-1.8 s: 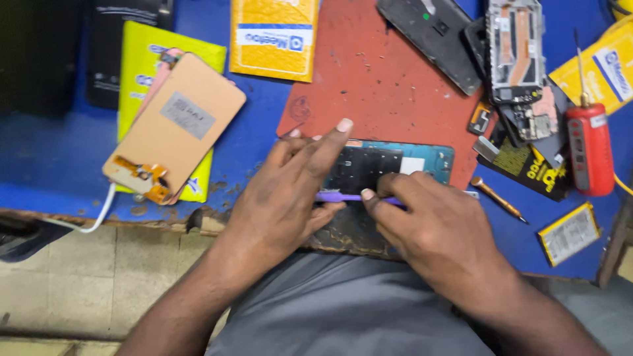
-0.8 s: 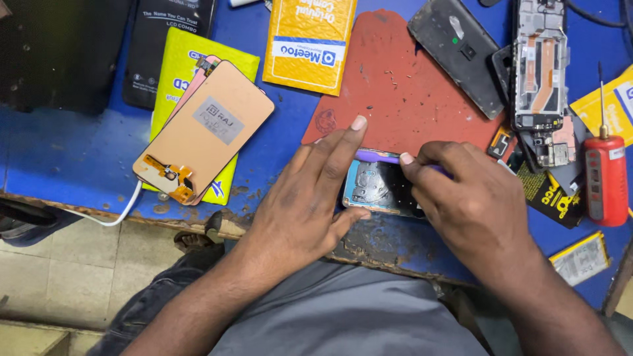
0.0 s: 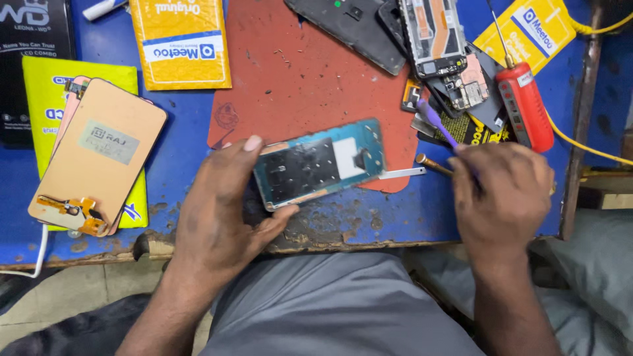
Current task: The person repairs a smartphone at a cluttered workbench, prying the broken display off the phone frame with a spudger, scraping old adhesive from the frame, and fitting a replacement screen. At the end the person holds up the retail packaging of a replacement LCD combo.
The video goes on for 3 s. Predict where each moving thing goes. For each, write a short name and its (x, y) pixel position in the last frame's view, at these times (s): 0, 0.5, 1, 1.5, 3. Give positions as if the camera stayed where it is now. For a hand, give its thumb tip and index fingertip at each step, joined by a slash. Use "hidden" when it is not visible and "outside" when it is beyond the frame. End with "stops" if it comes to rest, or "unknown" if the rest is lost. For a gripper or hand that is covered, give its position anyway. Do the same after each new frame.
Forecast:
teal phone frame: (318, 165) (323, 177) (339, 181) (341, 201) (235, 256)
small metal scraper blade: (403, 173) (392, 158) (382, 144) (399, 138) (324, 204)
left hand: (293, 207)/(250, 141) (314, 228)/(266, 180) (345, 257)/(312, 209) (312, 209)/(364, 176) (309, 205)/(323, 198)
right hand: (450, 162)/(460, 157) (412, 187)/(424, 180) (388, 155)/(399, 147) (403, 153)/(405, 121) (339, 210)/(353, 200)

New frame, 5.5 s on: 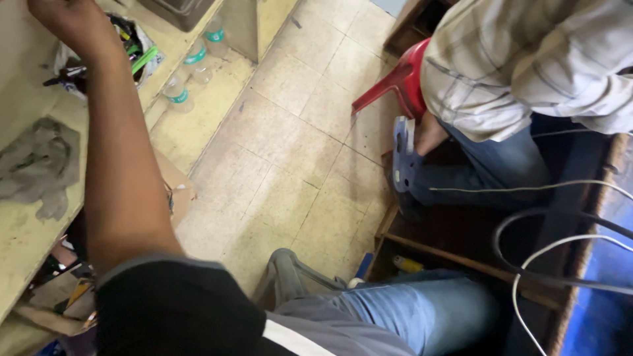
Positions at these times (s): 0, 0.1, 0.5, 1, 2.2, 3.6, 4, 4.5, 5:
dark metal tweezers: hidden (189, 22) outside outside outside outside (571, 330) (563, 330) (563, 330)

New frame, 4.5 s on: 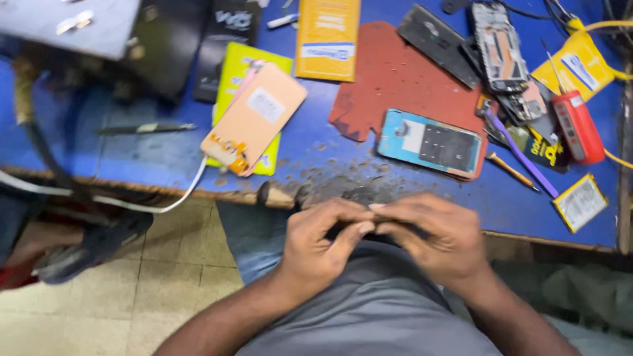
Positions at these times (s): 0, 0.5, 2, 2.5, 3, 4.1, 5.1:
teal phone frame: (429, 143) (449, 122) (449, 92) (449, 90) (450, 91) (452, 99) (454, 100)
small metal scraper blade: (373, 212) (492, 119) (410, 90) (407, 92) (408, 95) (407, 110) (407, 132)
left hand: (366, 222)/(363, 213) (401, 151)/(412, 80) (409, 126)/(396, 63) (407, 125)/(396, 63) (407, 127)/(398, 64) (401, 138)/(406, 69) (404, 139)/(408, 69)
right hand: (382, 227)/(382, 205) (495, 127)/(504, 116) (418, 94)/(419, 82) (413, 99)/(413, 84) (414, 101)/(414, 88) (414, 116)/(416, 102) (414, 141)/(413, 122)

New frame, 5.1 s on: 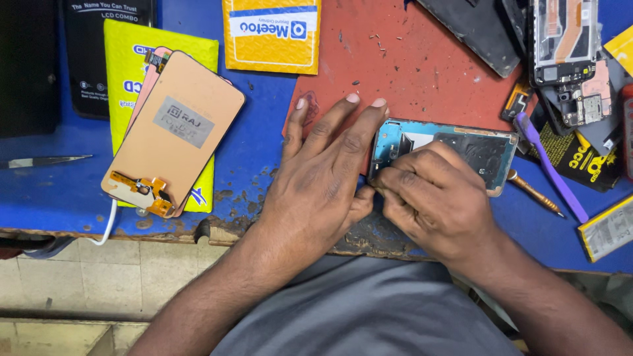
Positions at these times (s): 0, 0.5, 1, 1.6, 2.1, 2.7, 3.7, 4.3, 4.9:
teal phone frame: (443, 153) (436, 157) (428, 150) (427, 171) (425, 170) (424, 170) (423, 169) (426, 170) (430, 171)
small metal scraper blade: (374, 185) (444, 147) (473, 145) (455, 102) (445, 101) (441, 104) (420, 134) (412, 146) (405, 158)
left hand: (370, 192)/(375, 107) (373, 196)/(380, 103) (372, 202)/(375, 134) (388, 239)/(391, 194) (363, 224)/(390, 177) (363, 223)/(389, 179) (361, 221)/(390, 180) (366, 223)/(390, 181) (373, 227)/(388, 155)
right hand: (383, 195)/(380, 177) (455, 151)/(463, 139) (481, 147)/(494, 140) (464, 108)/(471, 103) (452, 108)/(459, 101) (449, 109)/(453, 108) (431, 141)/(435, 133) (420, 151)/(424, 144) (413, 165)/(419, 158)

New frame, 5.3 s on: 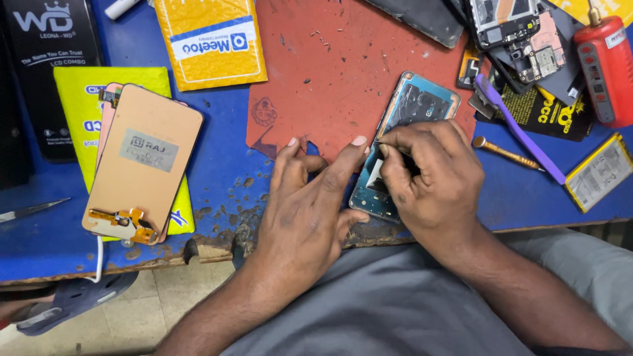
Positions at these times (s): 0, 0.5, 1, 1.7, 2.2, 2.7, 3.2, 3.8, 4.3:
small metal scraper blade: (379, 143) (364, 183) hidden hidden hidden (404, 77) (398, 77) (392, 95) (385, 114)
left hand: (362, 215)/(357, 140) (363, 219)/(355, 138) (362, 221)/(366, 144) (359, 222)/(366, 136) (367, 229)/(383, 163) (364, 219)/(371, 166) stops
right hand: (388, 146)/(391, 141) (374, 186)/(376, 177) (369, 205)/(370, 197) (363, 213)/(365, 202) (428, 136)/(430, 129) (415, 81)/(417, 73) (407, 80)/(410, 79) (400, 99)/(403, 94) (395, 117)/(397, 111)

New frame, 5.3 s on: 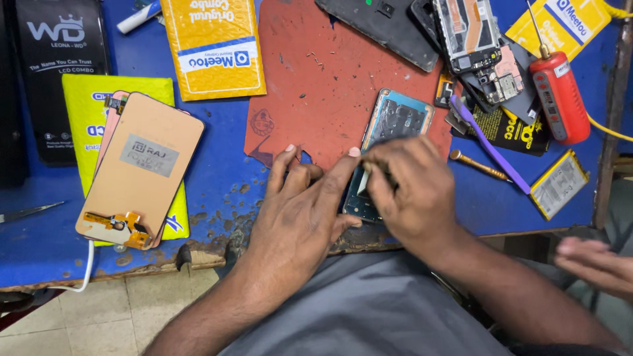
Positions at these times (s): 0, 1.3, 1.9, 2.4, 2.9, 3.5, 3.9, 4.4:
teal phone frame: (388, 153) (395, 162) (398, 162) (401, 167) (430, 155) (424, 163) (395, 162) (372, 153)
purple toothbrush: (489, 145) (489, 145) (489, 145) (489, 145) (506, 143) (497, 141) (490, 156) (466, 128)
small metal scraper blade: (363, 161) hidden hidden hidden (457, 190) stops
left hand: (358, 222)/(350, 148) (359, 229)/(356, 151) (354, 227)/(358, 153) (362, 226)/(364, 162) (417, 204)/(430, 134) (378, 202)/(437, 127) (350, 218)/(381, 192) (351, 209)/(364, 169)
right hand: (371, 164)/(373, 155) (369, 192)/(370, 184) (360, 218)/(360, 208) (435, 195)/(443, 186) (514, 184)/(522, 169) (513, 170)/(522, 148) (497, 170)/(505, 155) (469, 145)/(464, 128)

